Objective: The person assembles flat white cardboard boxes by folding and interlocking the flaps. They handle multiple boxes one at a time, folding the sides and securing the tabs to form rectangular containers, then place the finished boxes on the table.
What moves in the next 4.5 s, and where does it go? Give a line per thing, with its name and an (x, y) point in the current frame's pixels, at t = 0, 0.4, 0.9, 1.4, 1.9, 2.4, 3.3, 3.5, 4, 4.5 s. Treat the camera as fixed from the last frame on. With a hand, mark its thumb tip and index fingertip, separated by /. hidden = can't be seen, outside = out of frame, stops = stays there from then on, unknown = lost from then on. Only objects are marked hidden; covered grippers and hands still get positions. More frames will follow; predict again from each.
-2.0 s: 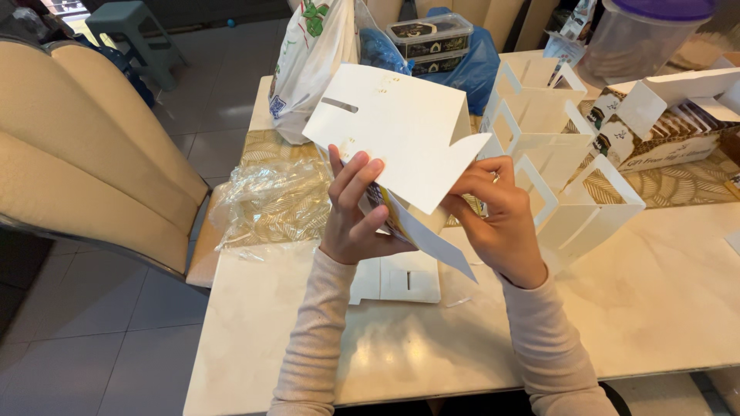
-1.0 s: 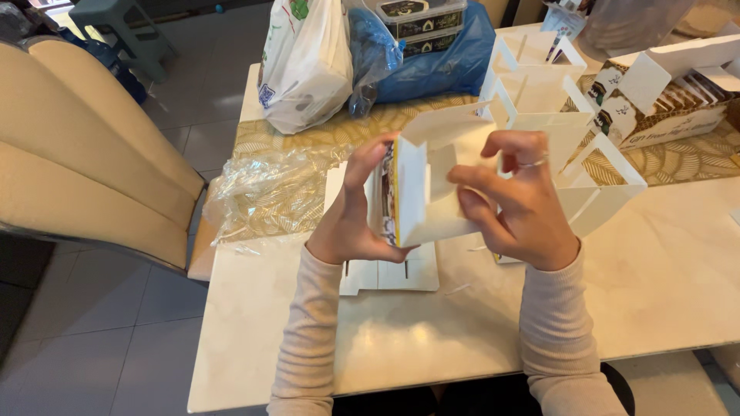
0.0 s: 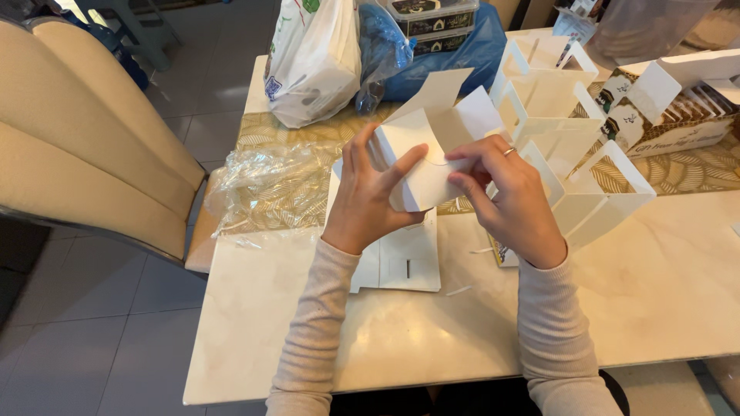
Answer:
white cardboard gift box: (430, 156) (430, 156) (435, 158) (414, 195) (396, 211) (396, 211) (396, 208) (400, 208) (400, 213) (392, 218)
left hand: (422, 214)/(424, 145) (421, 217)/(426, 149) (424, 220)/(413, 147) (371, 212)/(379, 127) (342, 182)/(374, 123) (354, 188)/(387, 136) (351, 185)/(379, 132) (354, 190)/(383, 139) (333, 187)/(382, 142) (300, 200)/(359, 159)
right hand: (454, 177)/(455, 158) (450, 180)/(443, 165) (507, 162)/(518, 152) (468, 192)/(465, 142) (437, 204)/(440, 187) (431, 219)/(427, 210) (437, 209)/(450, 212) (442, 216)/(449, 218) (446, 202)/(457, 207) (449, 206)/(462, 204)

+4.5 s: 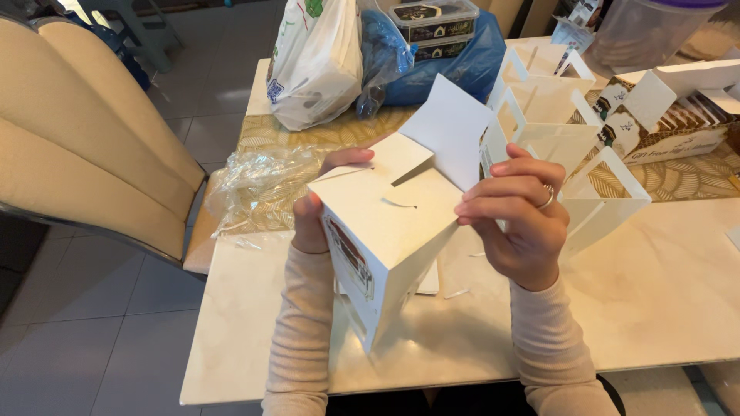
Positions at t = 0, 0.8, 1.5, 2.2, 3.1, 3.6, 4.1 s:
white cardboard gift box: (393, 220) (412, 207) (411, 203) (427, 196) (396, 231) (394, 228) (406, 229)
left hand: (304, 200)/(362, 162) (381, 266)/(398, 197) (385, 264)/(400, 184) (364, 156)/(370, 135) (344, 191)/(388, 159) (337, 212)/(386, 172) (312, 213)/(372, 174)
right hand: (450, 209)/(462, 207) (435, 231)/(426, 197) (437, 203)/(455, 178) (451, 215)/(485, 116) (438, 228)/(443, 221) (432, 250)/(435, 253) (467, 225)/(487, 208)

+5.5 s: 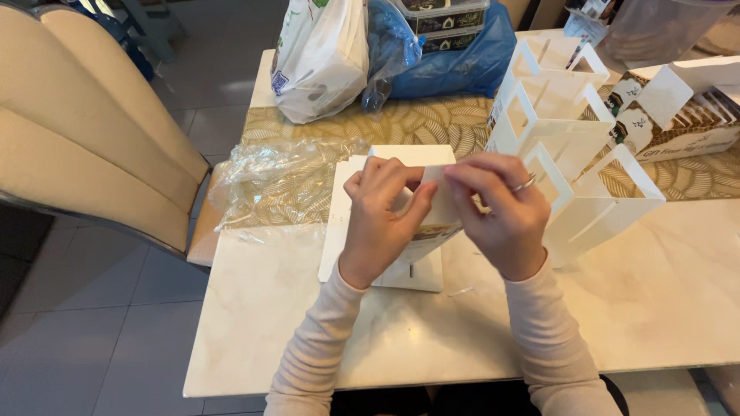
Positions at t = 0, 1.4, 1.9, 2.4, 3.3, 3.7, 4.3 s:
white cardboard gift box: (423, 202) (428, 201) (427, 200) (430, 199) (429, 202) (431, 201) (437, 194)
left hand: (436, 192)/(429, 183) (446, 204)/(444, 190) (454, 207)/(450, 187) (454, 214)/(453, 195) (447, 217)/(445, 166) (444, 213)/(438, 160) (424, 229)/(376, 112)
right hand: (452, 175)/(454, 168) (461, 189)/(471, 176) (466, 190)/(468, 186) (516, 172)/(526, 170) (521, 146)/(523, 140) (515, 156)/(505, 135) (506, 161)/(510, 158)

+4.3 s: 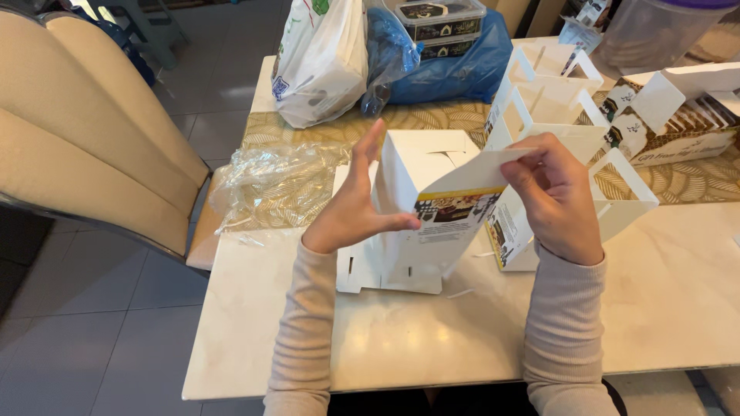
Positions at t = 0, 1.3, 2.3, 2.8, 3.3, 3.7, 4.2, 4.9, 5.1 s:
white cardboard gift box: (437, 196) (421, 149) (438, 155) (409, 170) (445, 122) (500, 158) (540, 212) (572, 235) (572, 235)
white cardboard gift box: (372, 257) (372, 257) (372, 257) (372, 257) (372, 257) (372, 257) (372, 257) (372, 257) (388, 228)
left hand: (425, 231)/(379, 116) (420, 215)/(431, 172) (428, 222)/(384, 124) (339, 136)/(369, 126) (388, 164)/(433, 174) (424, 184)/(444, 186) (487, 249)/(477, 224) (418, 217)/(400, 196) (360, 204)/(340, 201)
right hand: (504, 165)/(509, 162) (476, 183)/(491, 148) (524, 176)/(509, 128) (477, 274)/(494, 128) (468, 215)/(574, 108) (517, 191)/(569, 139) (584, 184)/(599, 171) (439, 201)/(439, 191) (417, 211)/(436, 205)

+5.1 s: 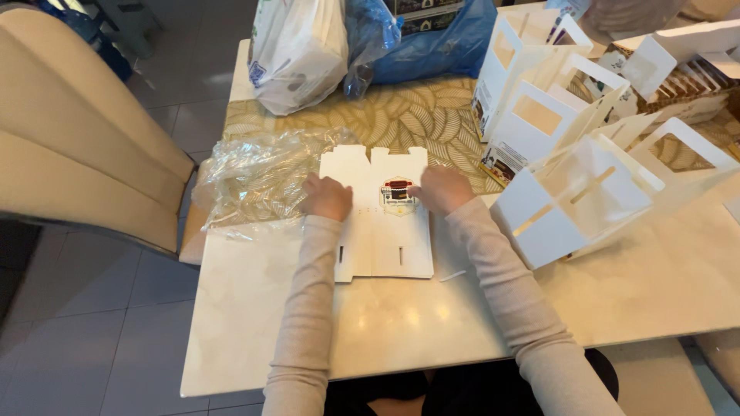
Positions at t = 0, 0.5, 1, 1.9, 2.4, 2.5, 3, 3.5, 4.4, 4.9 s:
white cardboard gift box: (376, 214) (364, 225) (370, 222) (329, 257) (287, 319) (241, 377) (271, 326) hidden hidden hidden
left hand: (350, 189)/(329, 187) (346, 197)/(328, 193) (348, 198)/(329, 183) (374, 203)/(384, 198) (360, 199)/(333, 174) (366, 207)/(322, 175) (331, 239)/(371, 192) (333, 219)/(377, 182) (368, 174)/(372, 141) (357, 177)/(328, 115)
right hand: (406, 193)/(426, 186) (408, 202)/(428, 192) (437, 172)/(441, 172) (400, 192)/(403, 178) (396, 217)/(410, 165) (413, 250)/(384, 189) (373, 235)/(370, 197) (368, 218)/(386, 145) (415, 215)/(410, 188) (416, 214)/(426, 201)

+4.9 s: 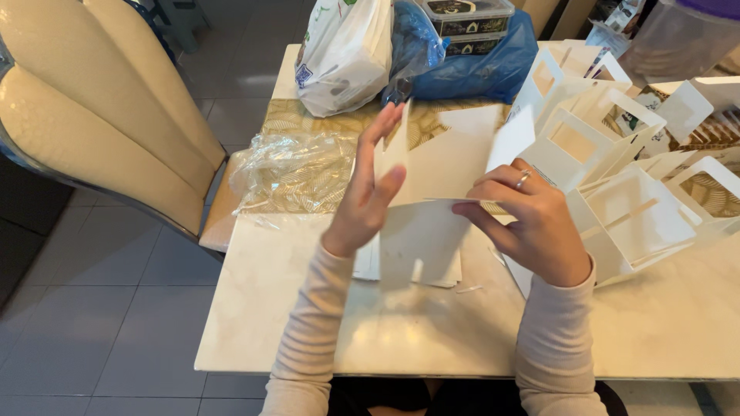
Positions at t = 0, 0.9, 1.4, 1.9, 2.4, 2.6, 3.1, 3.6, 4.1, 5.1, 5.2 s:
white cardboard gift box: (439, 191) (424, 162) (445, 163) (405, 154) (407, 151) (404, 149) (425, 145) (434, 155) (439, 146) (460, 149) (461, 143)
left hand: (408, 173)/(388, 115) (460, 203)/(420, 121) (477, 207)/(460, 144) (454, 181)/(446, 125) (454, 181)/(447, 131) (460, 173)/(434, 126) (469, 198)/(446, 134) (478, 218)/(469, 151) (446, 205)/(444, 143) (457, 203)/(427, 126) (454, 204)/(421, 129)
right hand: (457, 214)/(469, 202) (529, 180)/(535, 149) (514, 172)/(510, 142) (462, 162)/(474, 147) (449, 162)/(453, 142) (445, 169)/(456, 166) (460, 162)/(467, 169) (474, 171)/(477, 142) (493, 211)/(496, 177) (455, 181)/(457, 178) (463, 182)/(474, 173)

